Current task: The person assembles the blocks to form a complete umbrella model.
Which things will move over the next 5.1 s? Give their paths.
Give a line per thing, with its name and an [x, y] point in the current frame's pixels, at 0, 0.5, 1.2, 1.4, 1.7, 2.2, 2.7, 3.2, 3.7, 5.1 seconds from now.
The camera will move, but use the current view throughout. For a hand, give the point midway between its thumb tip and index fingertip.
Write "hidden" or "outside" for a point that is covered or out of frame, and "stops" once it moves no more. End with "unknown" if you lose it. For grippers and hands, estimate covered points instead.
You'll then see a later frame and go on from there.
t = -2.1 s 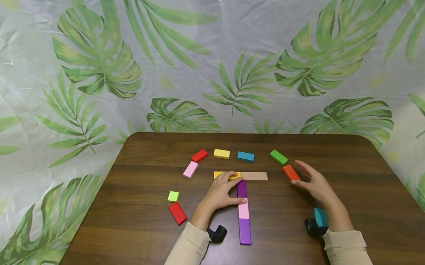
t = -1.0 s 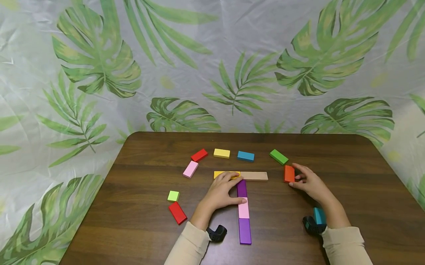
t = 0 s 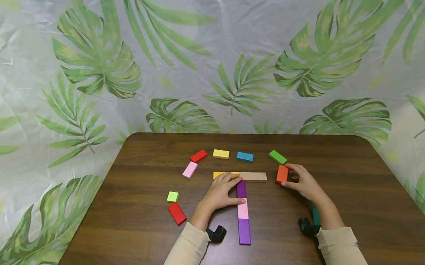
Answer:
orange block: [282, 174] [275, 174] [273, 172] [273, 172] [271, 172] stops
right hand: [285, 173] [278, 172] [277, 171] [276, 171] [275, 171] [273, 172] [273, 170] [278, 161] [283, 158] [284, 159]

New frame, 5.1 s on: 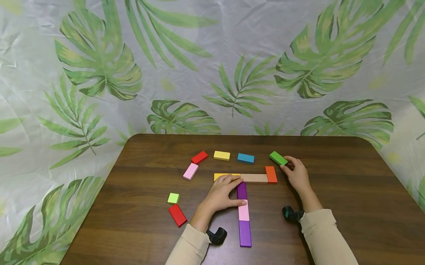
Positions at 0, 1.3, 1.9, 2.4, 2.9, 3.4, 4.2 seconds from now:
green rectangular block: [278, 158] [265, 157] [262, 157] stops
right hand: [284, 161] [272, 159] [268, 159] stops

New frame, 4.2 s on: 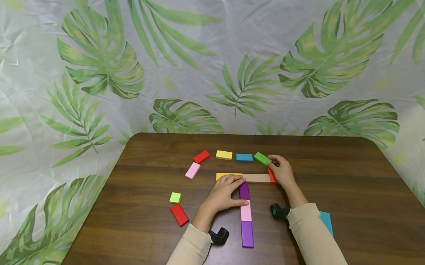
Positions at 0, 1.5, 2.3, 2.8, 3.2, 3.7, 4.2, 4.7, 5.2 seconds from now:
right hand: [270, 159] [251, 153] [244, 155] [242, 157] [242, 158] [242, 158] [244, 151] stops

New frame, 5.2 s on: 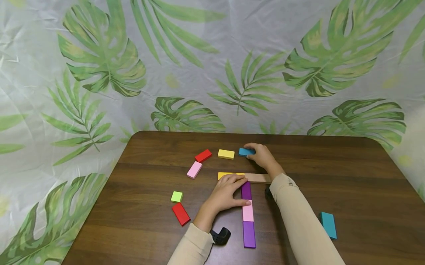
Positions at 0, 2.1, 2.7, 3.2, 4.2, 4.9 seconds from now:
right hand: [248, 151] [255, 150] stops

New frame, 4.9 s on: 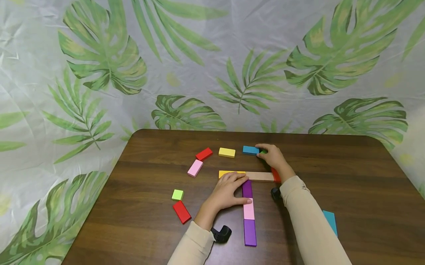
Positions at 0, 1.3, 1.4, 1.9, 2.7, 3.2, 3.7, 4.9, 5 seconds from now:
left hand: [253, 187] [253, 187] [253, 187] [252, 188] [252, 186] [251, 182] [246, 175] [211, 161] [208, 162]
right hand: [258, 150] [268, 147] [269, 148] [272, 157] [272, 166] stops

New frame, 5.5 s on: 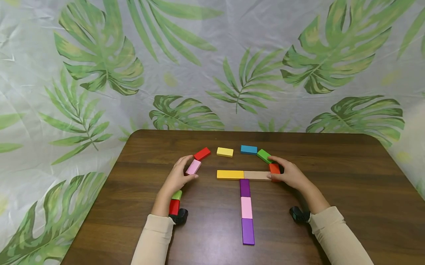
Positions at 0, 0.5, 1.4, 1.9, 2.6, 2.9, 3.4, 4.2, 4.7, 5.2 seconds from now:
light pink block: [193, 167] [194, 168] [196, 169] [203, 169] [210, 170] stops
left hand: [198, 165] [198, 168] [200, 169] [206, 168] [213, 170] [215, 169] [217, 170] [208, 157] [203, 155] [202, 157]

